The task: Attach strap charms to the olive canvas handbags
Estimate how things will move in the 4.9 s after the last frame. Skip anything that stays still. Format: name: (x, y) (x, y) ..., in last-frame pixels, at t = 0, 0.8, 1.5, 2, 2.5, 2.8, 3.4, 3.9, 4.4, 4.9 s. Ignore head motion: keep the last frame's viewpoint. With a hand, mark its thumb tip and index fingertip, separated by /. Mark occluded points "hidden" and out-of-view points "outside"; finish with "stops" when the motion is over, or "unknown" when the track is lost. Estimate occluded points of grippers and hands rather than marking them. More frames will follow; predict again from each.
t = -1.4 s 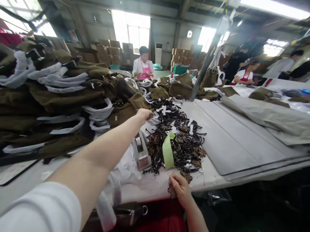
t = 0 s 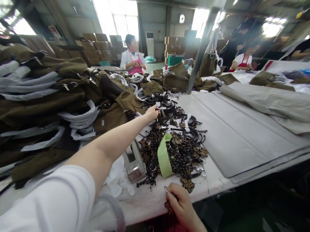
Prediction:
leopard-print charm with key ring: (169, 206) (167, 197) (181, 189) outside hidden hidden outside outside outside outside
braided cord charm: hidden hidden (153, 121) (126, 190) hidden hidden outside hidden hidden hidden
left hand: (160, 111)/(160, 112) (173, 123)/(172, 120) (154, 114)/(155, 118) (124, 169)/(126, 177) unknown
right hand: (168, 193)/(170, 203) (167, 195)/(169, 201) (184, 178)/(181, 184) (165, 197)/(164, 189) unknown

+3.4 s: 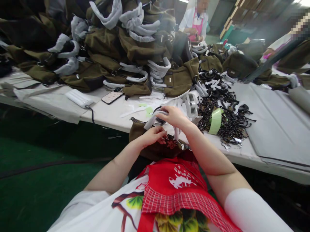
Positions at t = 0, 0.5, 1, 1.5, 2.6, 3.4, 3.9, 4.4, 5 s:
leopard-print charm with key ring: (171, 144) (172, 146) (176, 150) (178, 152) (181, 157) (172, 150) (173, 154) (170, 153) (171, 150)
left hand: (171, 132)/(166, 135) (175, 138)/(169, 142) (179, 148)/(177, 141) (179, 147)/(176, 149) (175, 145)/(171, 140) (173, 129)/(172, 132) (175, 141)/(175, 141) (174, 138)/(172, 140) (170, 138)/(167, 140)
right hand: (156, 115)/(160, 112) (173, 149)/(173, 143) (177, 145)/(177, 149) (180, 148)/(178, 147) (182, 150)/(187, 159) (172, 145)/(175, 149) (171, 142)/(175, 148) (170, 146)/(172, 150) (174, 142)/(172, 146)

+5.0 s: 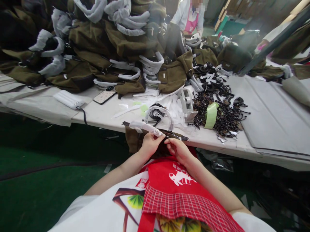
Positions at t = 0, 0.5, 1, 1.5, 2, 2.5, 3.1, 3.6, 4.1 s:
olive canvas handbag with wrapped handles: (149, 140) (150, 140) (154, 143) (151, 144) (146, 150) (149, 146) (148, 141) (159, 144) (230, 96)
leopard-print charm with key ring: (167, 148) (170, 146) hidden hidden hidden hidden hidden (177, 148) (247, 112)
braided cord charm: hidden hidden hidden hidden hidden hidden hidden (171, 153) (222, 114)
left hand: (165, 136)/(163, 138) (167, 140)/(164, 142) (165, 161)/(165, 161) (152, 154)/(153, 154) (145, 170)/(147, 168) (146, 154)/(148, 153) (146, 145)/(150, 139) (132, 136)/(124, 126) (138, 133)/(132, 126)
right hand: (169, 139)/(168, 143) (171, 138)/(169, 146) (176, 136)/(181, 126) (169, 138)/(171, 139) (167, 136)/(168, 136) (171, 154)/(167, 136) (164, 142)/(166, 141) (181, 139)/(179, 140) (251, 112)/(254, 110)

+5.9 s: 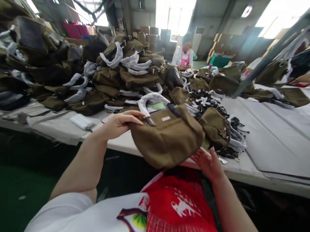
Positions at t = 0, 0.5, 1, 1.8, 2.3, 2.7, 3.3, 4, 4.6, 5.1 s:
olive canvas handbag with wrapped handles: (167, 137) (157, 167) (156, 170) (157, 171) (160, 171) (161, 171) (157, 172) (151, 169) (155, 169) (150, 170)
left hand: (135, 126)/(143, 125) (137, 155)/(140, 153) unknown
right hand: (207, 148)/(192, 148) (175, 161)/(176, 155) (178, 153)/(175, 150) (151, 191)/(144, 198) (144, 176)/(146, 180) (149, 170)/(150, 174) (153, 170)/(152, 170) (150, 178)/(147, 176) (151, 177)/(148, 172) (158, 165)/(156, 165)

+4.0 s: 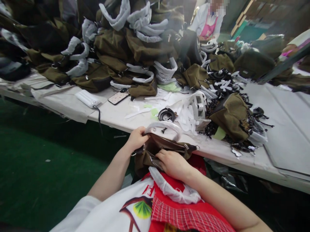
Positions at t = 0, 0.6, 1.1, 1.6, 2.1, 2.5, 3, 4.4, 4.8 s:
olive canvas handbag with wrapped handles: (162, 155) (166, 154) (162, 155) (167, 155) (176, 155) (179, 160) (176, 164) (171, 164) (173, 156)
left hand: (149, 137)/(151, 136) (154, 139)/(154, 140) (153, 140)/(152, 139) (162, 143)/(168, 141) (171, 142)/(179, 139) (172, 149)/(178, 149) (166, 154)/(169, 155) (163, 151)/(166, 151) (159, 149)/(164, 148)
right hand: (161, 163)/(158, 161) (162, 162)/(158, 157) (172, 152)/(169, 152) (208, 141)/(207, 139) (220, 139)/(218, 140) (246, 143)/(243, 147) (206, 148)/(208, 152) (180, 139)/(176, 141) (211, 121)/(204, 118)

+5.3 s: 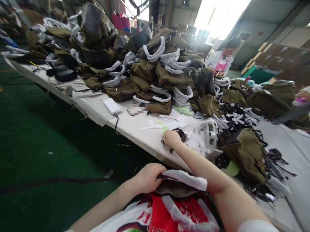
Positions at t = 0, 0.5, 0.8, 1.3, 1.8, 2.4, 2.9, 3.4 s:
olive canvas handbag with wrapped handles: (174, 188) (174, 178) (173, 181) (175, 179) (174, 179) (174, 177) (177, 181) (176, 182)
small light green tag: (165, 130) (194, 150) hidden hidden hidden hidden hidden hidden
left hand: (162, 179)/(166, 180) (163, 165)/(167, 165) (166, 163)/(170, 162) (169, 163)/(170, 162) (167, 161)/(170, 161) (166, 160)/(170, 159) (169, 165)/(174, 163) (169, 166)/(173, 163)
right hand: (164, 137)/(165, 137) (191, 146)/(186, 143) (170, 173)/(168, 172) (170, 173)/(169, 174) (168, 171)/(167, 169) (173, 172)/(173, 172) (179, 172)/(177, 176) (180, 172)/(177, 174)

